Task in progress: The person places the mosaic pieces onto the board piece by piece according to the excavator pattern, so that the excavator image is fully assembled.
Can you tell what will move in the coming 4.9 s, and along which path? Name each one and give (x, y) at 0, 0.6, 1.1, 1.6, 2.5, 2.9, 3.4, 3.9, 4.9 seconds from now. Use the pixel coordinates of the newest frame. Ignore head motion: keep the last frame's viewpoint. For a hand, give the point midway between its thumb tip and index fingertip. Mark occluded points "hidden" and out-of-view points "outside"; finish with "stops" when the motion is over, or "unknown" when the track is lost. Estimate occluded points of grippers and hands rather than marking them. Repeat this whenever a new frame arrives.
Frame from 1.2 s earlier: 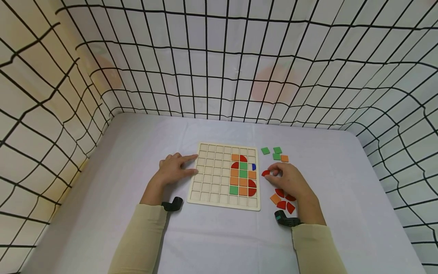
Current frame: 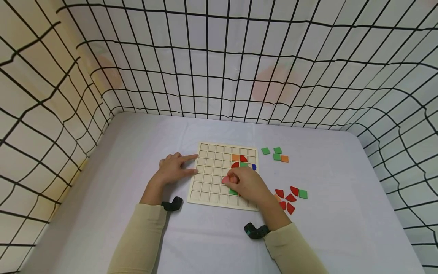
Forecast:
red quarter-circle tile: (280, 193) (280, 193) (280, 193) (280, 193) (264, 182) (256, 179) (235, 188) (224, 191) (225, 189)
right hand: (229, 180) (231, 179) (261, 172) (285, 191) (268, 184) (260, 183) (241, 191) (229, 194) (228, 190)

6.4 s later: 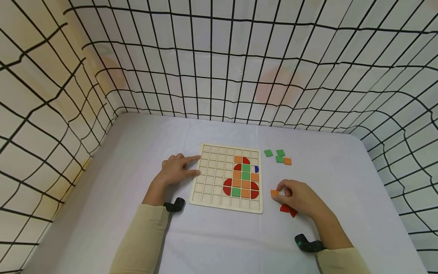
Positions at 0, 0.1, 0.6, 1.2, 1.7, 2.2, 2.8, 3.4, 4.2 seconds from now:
orange square tile: (275, 195) (275, 195) (271, 189) (248, 183) (235, 177) (229, 174) stops
right hand: (278, 196) (278, 196) (276, 192) (254, 185) (240, 180) (234, 176) (233, 174) (259, 174) (308, 197)

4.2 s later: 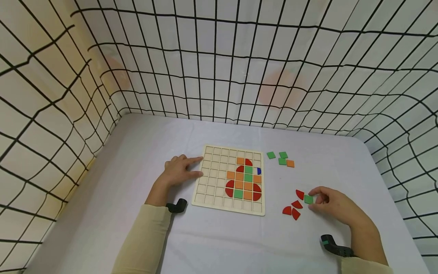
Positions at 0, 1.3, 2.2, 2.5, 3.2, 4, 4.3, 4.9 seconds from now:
green square tile: (309, 199) (264, 176) (233, 167) stops
right hand: (310, 200) (268, 178) (236, 169) (235, 168) (242, 165) (292, 162) (295, 164) (296, 166)

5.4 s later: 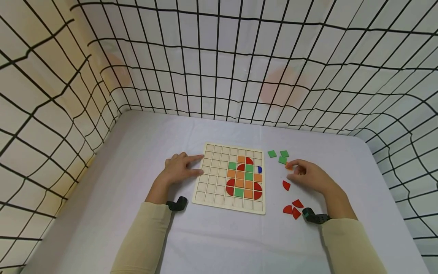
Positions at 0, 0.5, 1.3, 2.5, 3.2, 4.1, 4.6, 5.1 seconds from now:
red quarter-circle tile: (287, 185) (285, 183) (284, 180) (266, 168) (235, 158) stops
right hand: (290, 173) (285, 183) (288, 180) (270, 170) (239, 159) (238, 158) (239, 158) (268, 155)

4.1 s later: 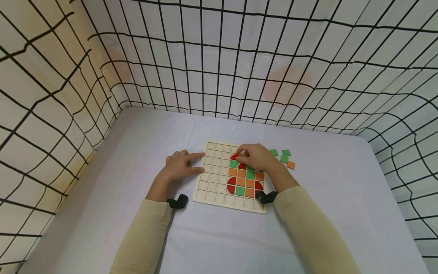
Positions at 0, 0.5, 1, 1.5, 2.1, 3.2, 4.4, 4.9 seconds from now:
orange square tile: (291, 165) (291, 165) (291, 165) (291, 164) (291, 165) (281, 165) (233, 164) (225, 163)
right hand: (239, 157) (240, 156) (270, 154) (293, 162) (296, 167) (286, 167) (237, 165) (229, 163)

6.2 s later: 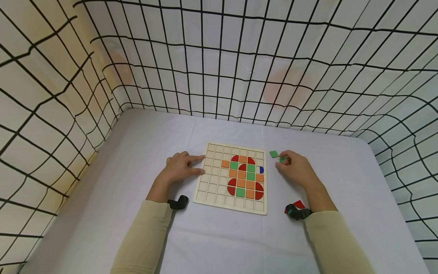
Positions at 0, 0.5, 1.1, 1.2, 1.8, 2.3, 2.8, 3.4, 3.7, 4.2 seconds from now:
green square tile: (283, 160) (284, 161) (283, 161) (283, 161) (269, 160) (247, 160) (228, 162) (217, 162) stops
right hand: (280, 161) (290, 163) (289, 164) (289, 164) (275, 164) (252, 163) (233, 163) (223, 163) stops

